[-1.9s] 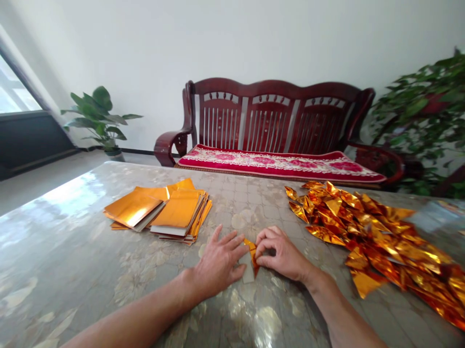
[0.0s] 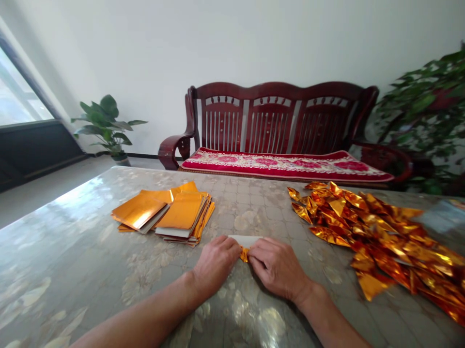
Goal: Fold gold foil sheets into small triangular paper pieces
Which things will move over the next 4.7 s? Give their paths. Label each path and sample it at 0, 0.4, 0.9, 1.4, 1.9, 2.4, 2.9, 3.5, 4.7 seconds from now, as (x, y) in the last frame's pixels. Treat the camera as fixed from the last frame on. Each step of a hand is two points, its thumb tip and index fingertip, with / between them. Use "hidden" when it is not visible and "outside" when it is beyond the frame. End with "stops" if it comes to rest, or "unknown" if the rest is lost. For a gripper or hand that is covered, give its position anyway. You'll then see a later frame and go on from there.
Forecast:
left hand: (240, 253)/(239, 259) (239, 248)/(239, 247) (237, 249)/(235, 234) (237, 249)/(233, 240) (237, 249)/(234, 251) (237, 250)/(233, 256) (242, 251)/(232, 256) (242, 253)/(232, 247) (245, 249)/(239, 258)
right hand: (253, 255)/(250, 260) (260, 245)/(251, 232) (258, 245)/(250, 235) (260, 247)/(253, 240) (255, 247)/(253, 249) (256, 248)/(251, 252) (258, 248)/(259, 257) (255, 252)/(259, 250) (257, 249)/(258, 251)

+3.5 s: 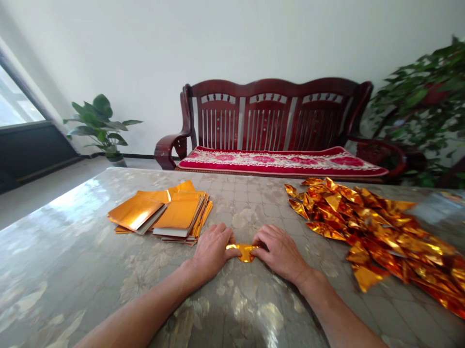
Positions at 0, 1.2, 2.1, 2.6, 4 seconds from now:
partly folded gold foil sheet: (243, 251) (247, 248) (243, 237) (242, 239) (242, 242)
left hand: (240, 251)/(231, 245) (243, 246)/(237, 256) (237, 239)/(237, 240) (237, 237)/(239, 237) (238, 237)/(241, 239)
right hand: (253, 249)/(257, 247) (255, 246)/(256, 248) (255, 236)/(255, 239) (253, 240)/(251, 241) (250, 242)/(244, 240)

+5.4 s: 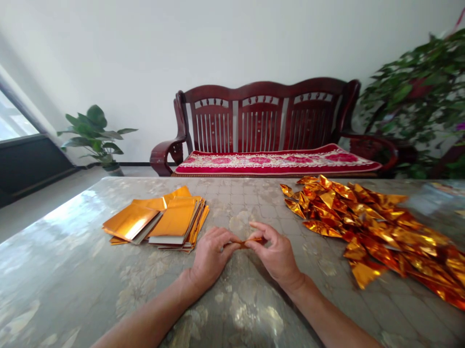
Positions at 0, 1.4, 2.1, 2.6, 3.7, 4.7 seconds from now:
partly folded gold foil sheet: (243, 244) (241, 242) (242, 256) (238, 259) (239, 269) (241, 268)
left hand: (237, 243)/(238, 246) (239, 247)/(240, 237) (238, 246)/(240, 248) stops
right hand: (249, 240)/(248, 223) (246, 241)/(239, 241) (242, 246)/(248, 235) (247, 243)/(242, 230) (249, 245)/(245, 250) (248, 243)/(243, 247)

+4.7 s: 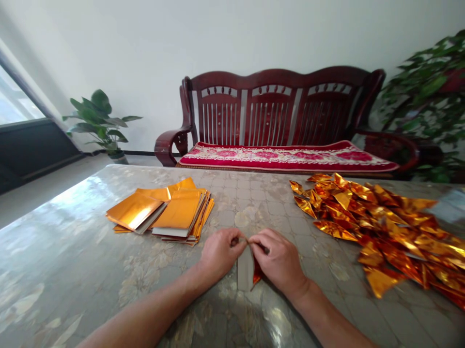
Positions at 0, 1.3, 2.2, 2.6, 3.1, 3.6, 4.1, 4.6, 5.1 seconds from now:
right hand: (255, 241)/(250, 244) (251, 244)/(251, 249) (252, 244)/(249, 248) (253, 246)/(250, 251) (255, 252)/(250, 253) (255, 249)/(250, 252) (256, 246)/(249, 248) (256, 241)/(250, 243) (254, 240)/(253, 244)

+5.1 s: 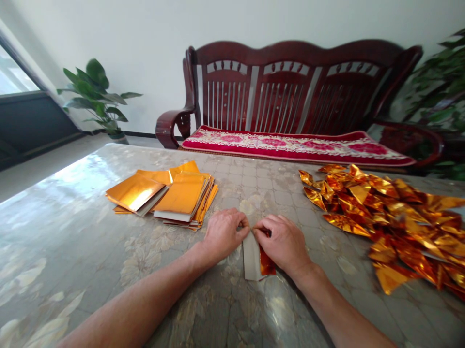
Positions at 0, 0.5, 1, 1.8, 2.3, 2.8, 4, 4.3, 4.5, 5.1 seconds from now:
partly folded gold foil sheet: (255, 256) (259, 255) (259, 255) (258, 255) (256, 255) (256, 255) (251, 256) (252, 258) (251, 257) (240, 246)
left hand: (247, 226)/(244, 228) (246, 226)/(244, 228) (245, 226)/(246, 227) (245, 226)/(245, 227) (245, 224)/(245, 225) (245, 232)/(254, 234) (242, 232)/(252, 235) (245, 237)/(254, 237) (246, 242)/(250, 241) (225, 246)/(244, 248)
right hand: (259, 228)/(258, 233) (261, 229)/(259, 234) (260, 229)/(256, 232) (262, 234)/(257, 237) (262, 239)/(258, 242) (265, 240)/(258, 241) (265, 245)/(261, 249) (264, 246)/(260, 249) (263, 246)/(261, 251) (257, 243)/(249, 239)

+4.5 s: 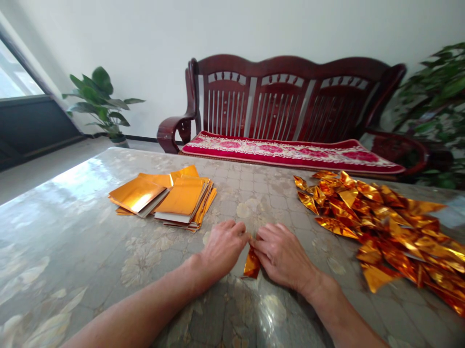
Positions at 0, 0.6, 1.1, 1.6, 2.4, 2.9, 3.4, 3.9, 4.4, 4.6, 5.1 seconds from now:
partly folded gold foil sheet: (247, 257) (236, 246) (236, 239) (236, 238) (237, 237) (236, 240) (235, 242) (235, 241) (237, 240) (238, 239) (237, 245)
left hand: (243, 243)/(246, 242) (222, 246)/(240, 248) (235, 267)/(239, 266) (236, 267)/(252, 252) (232, 263)/(247, 252) (231, 259)/(246, 256) (230, 251)/(227, 250) (225, 258)/(228, 257) (227, 238)/(228, 225) (226, 239)/(228, 224) (227, 236)/(227, 239)
right hand: (258, 247)/(256, 251) (252, 244)/(245, 241) (247, 242)/(242, 240) (246, 240)/(243, 235) (242, 231)/(245, 233) (242, 234)/(241, 239) (241, 237)/(239, 241) (245, 239)/(246, 243) (250, 238)/(242, 226) (250, 238)/(247, 233) (248, 237)/(247, 241)

